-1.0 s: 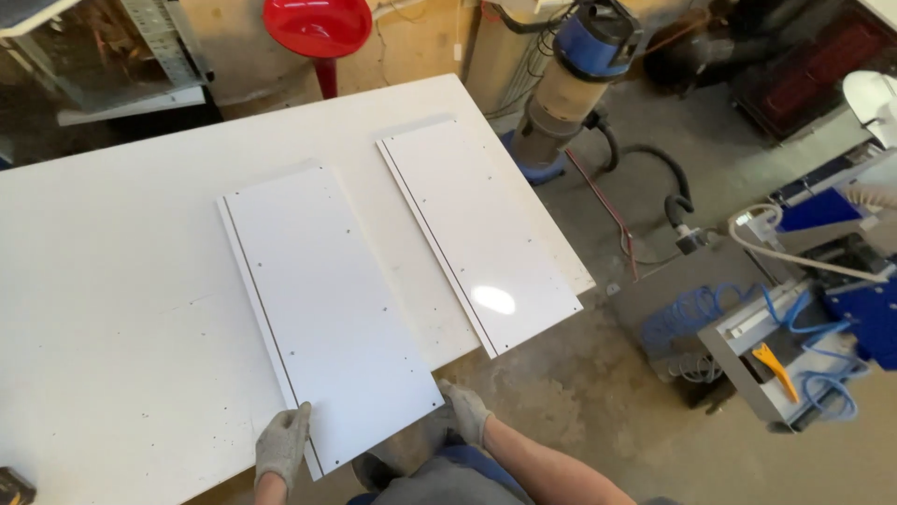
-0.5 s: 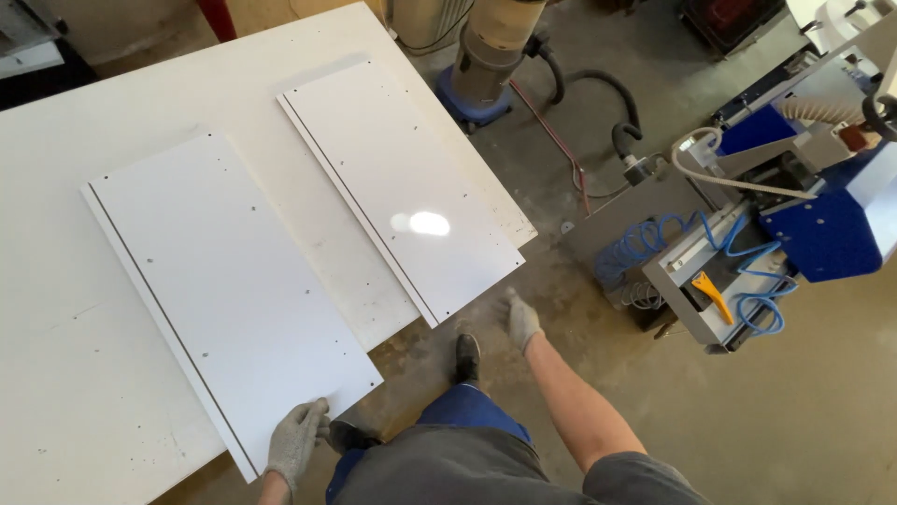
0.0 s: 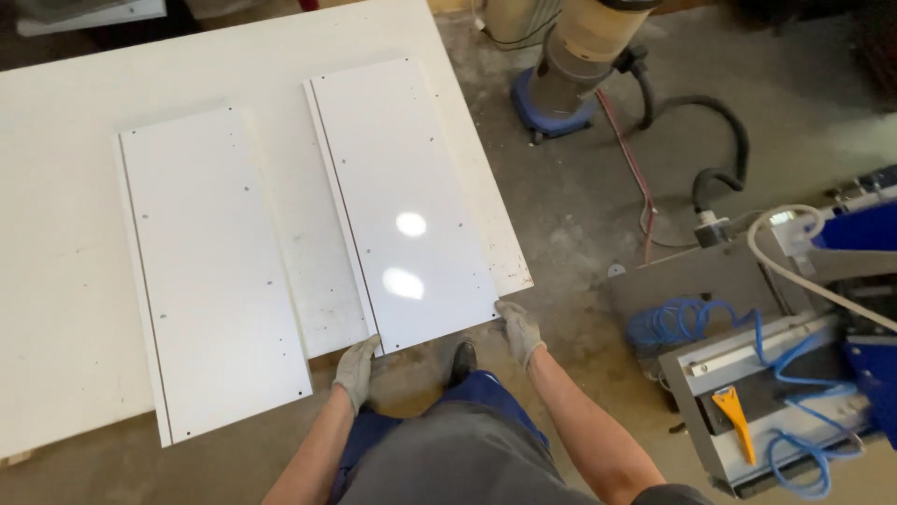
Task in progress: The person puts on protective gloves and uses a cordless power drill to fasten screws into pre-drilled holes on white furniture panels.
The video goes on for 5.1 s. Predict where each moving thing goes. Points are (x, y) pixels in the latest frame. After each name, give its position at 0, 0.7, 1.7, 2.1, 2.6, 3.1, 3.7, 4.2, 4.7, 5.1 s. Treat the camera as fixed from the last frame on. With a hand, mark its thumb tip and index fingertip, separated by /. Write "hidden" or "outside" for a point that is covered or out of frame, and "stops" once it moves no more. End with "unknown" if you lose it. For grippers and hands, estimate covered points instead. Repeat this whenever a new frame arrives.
white grooved furniture panel: (401, 201) (410, 178) (408, 259) (413, 261) (421, 253) (438, 319) (425, 249) (435, 269) (437, 258) (435, 230)
left hand: (379, 331)/(371, 339) (335, 284)/(342, 277) (345, 324)/(352, 345) (356, 284)/(347, 297) (359, 262)/(354, 268) (392, 352)/(369, 351) (361, 237)/(337, 255) (373, 264)/(359, 252) (389, 331)/(387, 348) (419, 368)/(415, 378)
right hand: (495, 298)/(495, 302) (538, 232)/(531, 212) (495, 310)/(486, 310) (496, 321)/(482, 308) (485, 324)/(483, 319) (557, 377)/(515, 337) (499, 302)/(500, 319) (514, 296)/(512, 310) (517, 284)/(513, 307) (526, 310)/(521, 335)

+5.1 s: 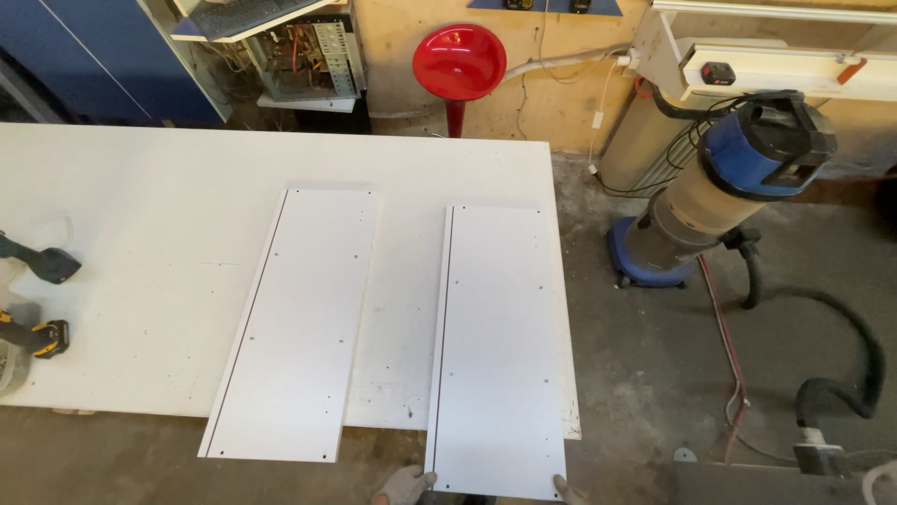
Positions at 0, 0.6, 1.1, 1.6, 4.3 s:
white grooved furniture panel: (300, 311) (300, 311) (306, 310) (341, 290) hidden
white grooved furniture panel: (498, 339) (507, 302) (507, 303) (507, 303) hidden
left hand: (437, 472)/(429, 481) (439, 427)/(433, 433) (237, 387)/(213, 382) (289, 345)/(283, 327) outside
right hand: (563, 456)/(551, 482) (569, 429)/(559, 442) (438, 460)/(430, 460) (353, 439)/(370, 409) outside

